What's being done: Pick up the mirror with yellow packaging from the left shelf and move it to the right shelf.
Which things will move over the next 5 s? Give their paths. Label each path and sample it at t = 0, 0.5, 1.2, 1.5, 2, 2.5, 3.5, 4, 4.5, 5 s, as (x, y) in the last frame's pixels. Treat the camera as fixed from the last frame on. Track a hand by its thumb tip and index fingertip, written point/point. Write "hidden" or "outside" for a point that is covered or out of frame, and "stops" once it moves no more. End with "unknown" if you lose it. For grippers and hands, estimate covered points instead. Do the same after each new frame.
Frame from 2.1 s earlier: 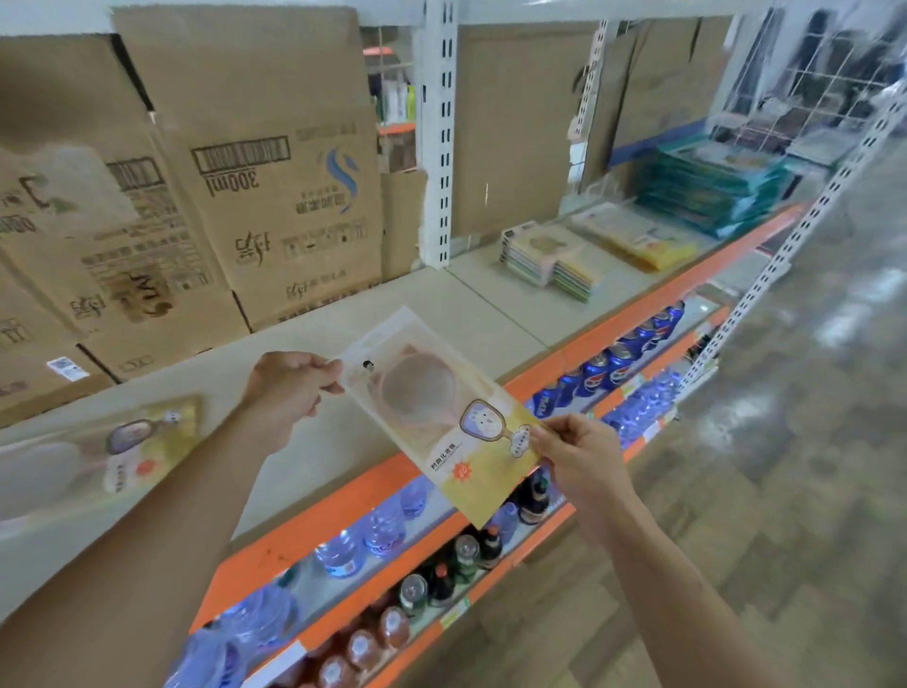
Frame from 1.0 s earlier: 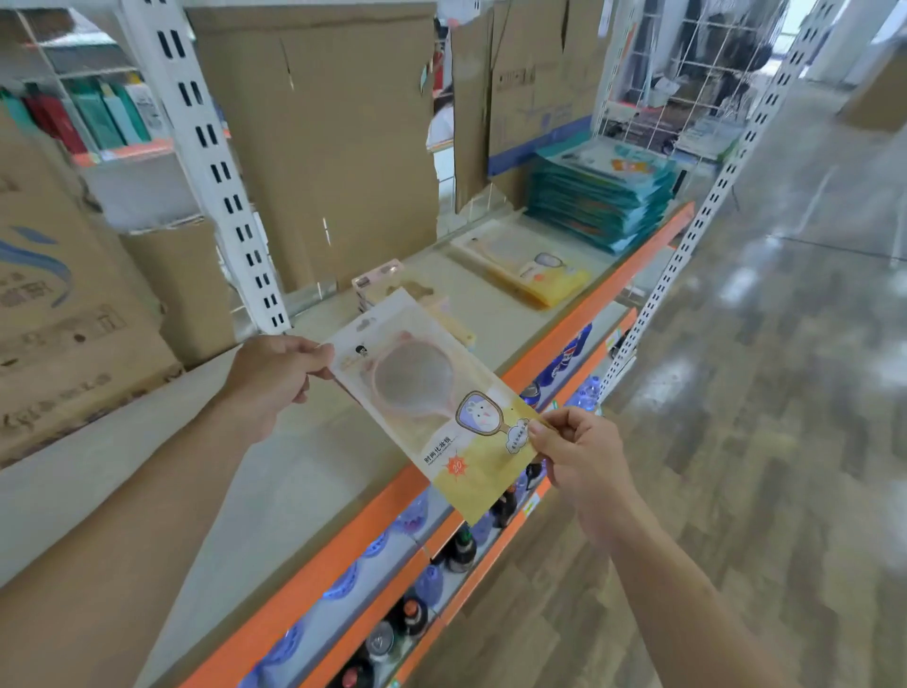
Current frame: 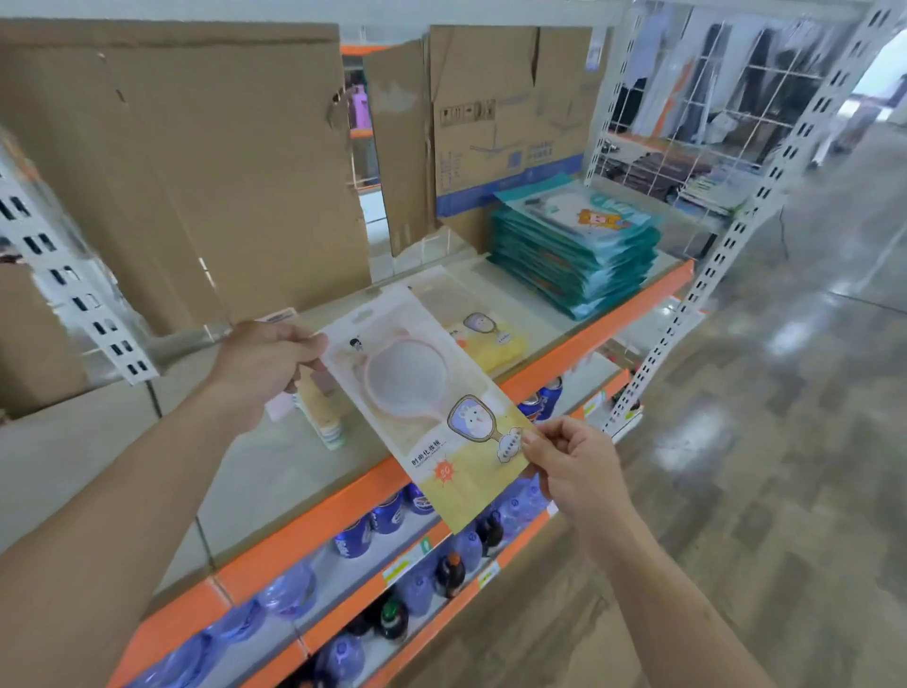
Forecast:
pink hand mirror in yellow packaging: (427, 403) (465, 340) (464, 318) (459, 326) (454, 331) (454, 328) (454, 328) (454, 328) hidden hidden
left hand: (327, 339)/(324, 348) (380, 279)/(381, 287) (396, 265)/(393, 271) (390, 280)/(387, 281) (385, 291)/(379, 290) (388, 272)/(386, 279) (207, 518)/(172, 509) outside outside unknown
right hand: (520, 434)/(522, 446) (542, 364)/(542, 374) (527, 328)/(526, 333) (516, 330)/(522, 337) (512, 327)/(511, 320) (517, 285)/(518, 277) (374, 357)/(350, 335) (122, 555)/(92, 504) outside outside

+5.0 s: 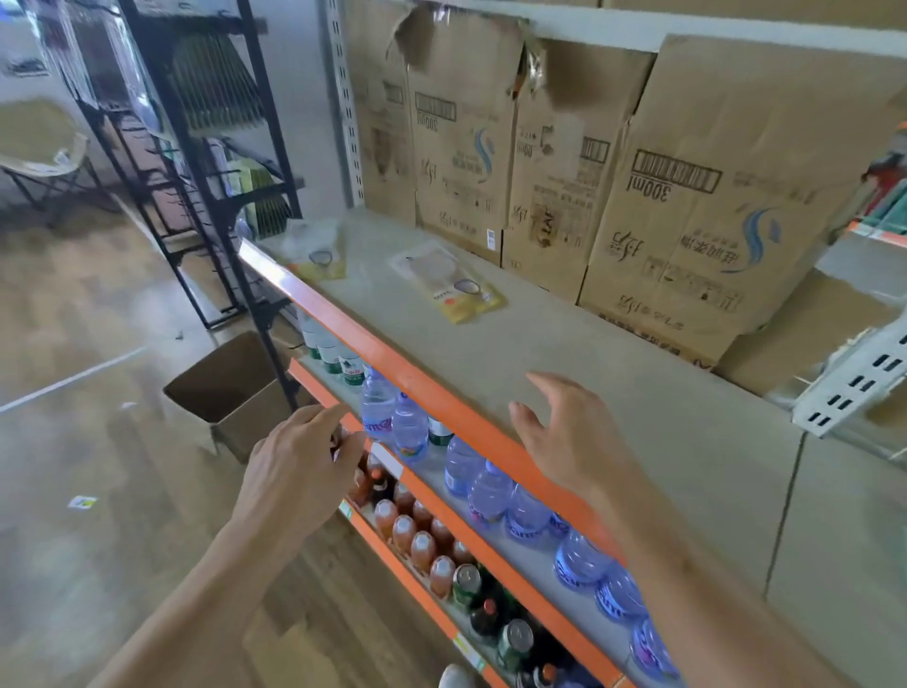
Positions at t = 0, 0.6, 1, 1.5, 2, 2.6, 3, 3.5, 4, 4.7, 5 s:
pink hand mirror in yellow packaging: (446, 281) (446, 281) (446, 281) (446, 281) (440, 280) (439, 279) (436, 287) (428, 288) (434, 287) (516, 368) (555, 430)
left hand: (358, 429)/(348, 404) (381, 316)/(372, 301) (385, 283)/(378, 275) (385, 257)/(381, 258) (409, 254)/(387, 258) (408, 260)/(389, 259) (404, 267)/(386, 268) (389, 249)/(383, 266) (405, 249)/(401, 262) (497, 297)/(483, 312) (542, 340)/(523, 355)
right hand: (515, 398)/(528, 365) (494, 319)/(508, 301) (480, 298)/(494, 286) (470, 286)/(489, 281) (467, 302)/(489, 301) (461, 299)/(490, 280) (470, 291)/(493, 288) (464, 301)/(465, 307) (469, 303)/(466, 312) (556, 429)/(543, 430) (598, 515)/(581, 520)

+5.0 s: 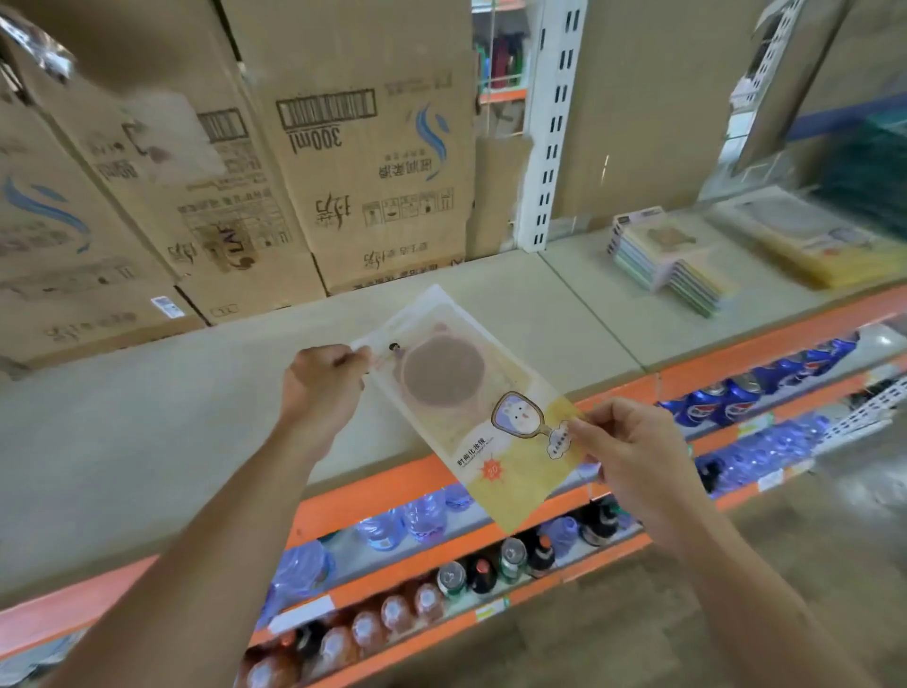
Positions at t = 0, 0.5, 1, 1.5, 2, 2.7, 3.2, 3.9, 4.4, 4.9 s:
pink hand mirror in yellow packaging: (471, 403) (598, 390) (660, 338) (723, 321) (812, 312) (832, 284) (805, 249) (790, 251) stops
left hand: (369, 348)/(371, 377) (505, 311)/(498, 342) (582, 261)/(566, 288) (655, 239)/(633, 265) (732, 237)/(725, 260) (761, 213)/(743, 241) (727, 204)/(735, 213) (728, 198)/(720, 200) (719, 192)/(716, 197) (727, 183)/(719, 191)
right hand: (567, 419)/(570, 436) (708, 425)/(711, 442) (765, 372)/(766, 384) (830, 358)/(834, 367) outside outside outside (886, 240)/(876, 239) (896, 234)/(883, 250) (876, 201)/(856, 206)

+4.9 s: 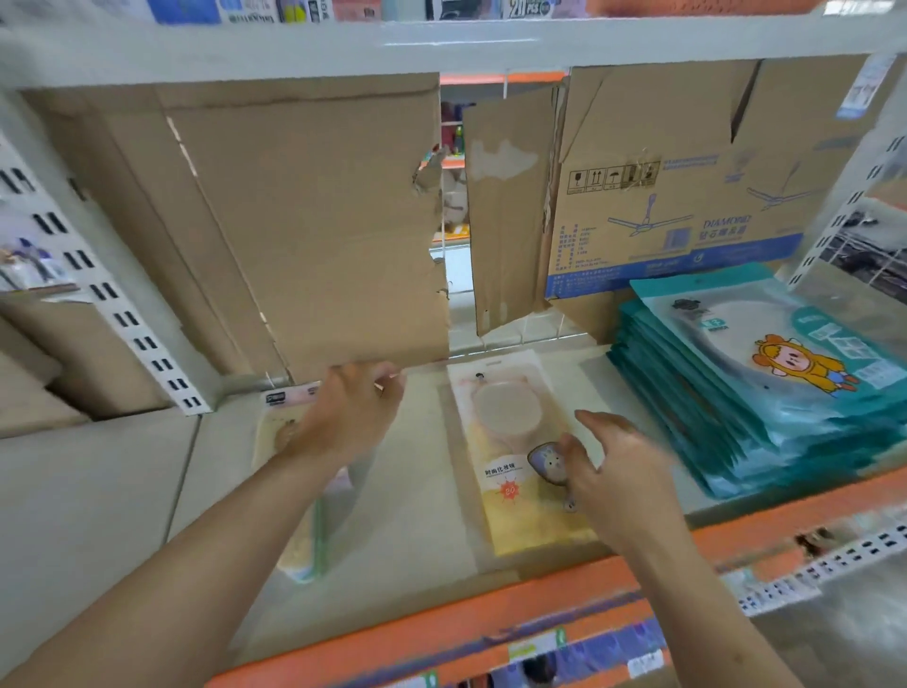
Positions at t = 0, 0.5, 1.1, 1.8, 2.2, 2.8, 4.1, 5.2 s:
left hand: (396, 370)/(403, 374) (223, 508)/(227, 489) outside outside outside outside outside outside
right hand: (567, 433)/(566, 425) (423, 486)/(422, 448) (90, 629)/(97, 562) outside outside outside outside outside

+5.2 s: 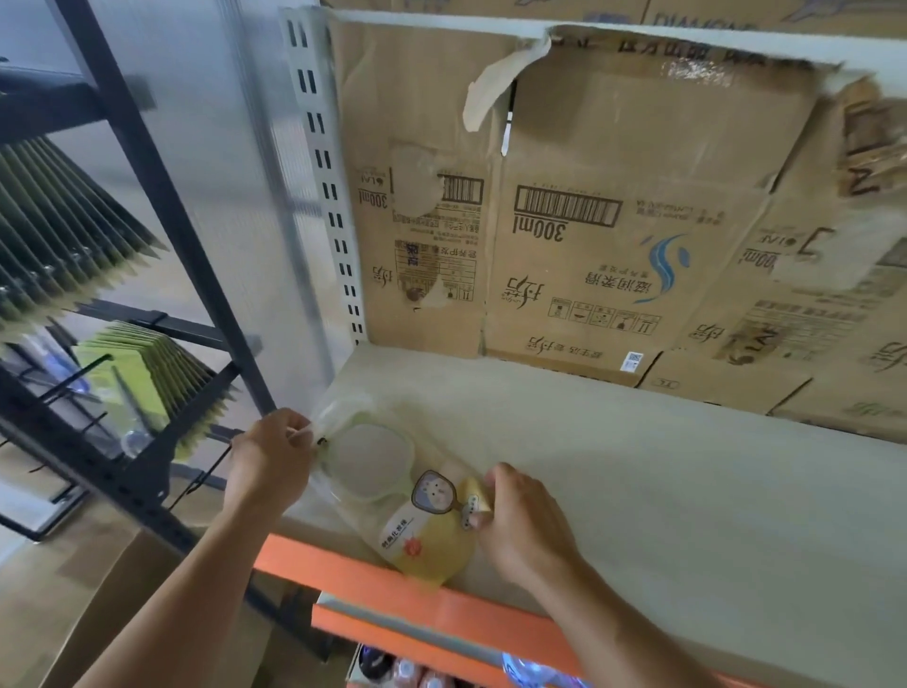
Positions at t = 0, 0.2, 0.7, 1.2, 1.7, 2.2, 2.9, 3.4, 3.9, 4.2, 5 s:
green hand mirror in yellow packaging: (395, 491) (422, 486) (626, 498) outside outside outside outside outside hidden outside outside
left hand: (301, 428)/(310, 431) (328, 413)/(333, 418) (525, 391)/(528, 396) (797, 450)/(799, 450) outside outside outside outside outside outside outside
right hand: (474, 499)/(485, 475) (513, 501)/(517, 503) (746, 557)/(733, 561) outside outside unknown

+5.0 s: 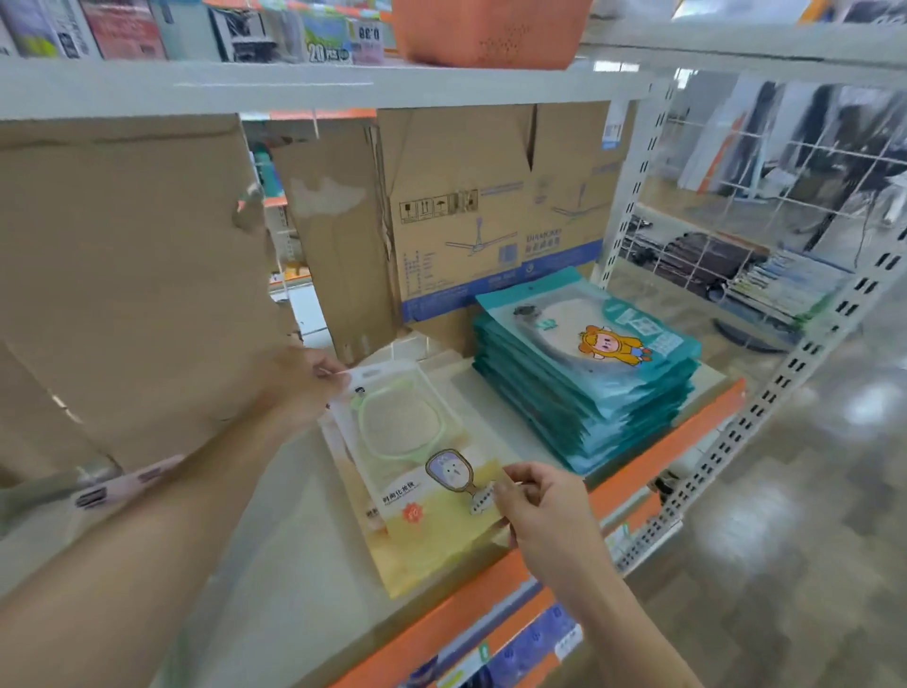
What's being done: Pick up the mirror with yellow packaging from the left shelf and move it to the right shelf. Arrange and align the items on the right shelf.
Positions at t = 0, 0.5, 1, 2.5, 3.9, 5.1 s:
green hand mirror in yellow packaging: (419, 454) (404, 479) (407, 478) (410, 470) (415, 471) (409, 463)
left hand: (345, 378)/(345, 382) (327, 401)/(325, 407) (323, 396)/(323, 410) (374, 442)/(371, 438) (384, 482)/(365, 471) (57, 601)/(33, 557)
right hand: (491, 476)/(486, 486) (468, 498)/(468, 490) (467, 472)/(467, 455) (428, 425)/(416, 426) (442, 443)/(426, 443) (307, 476)/(297, 449)

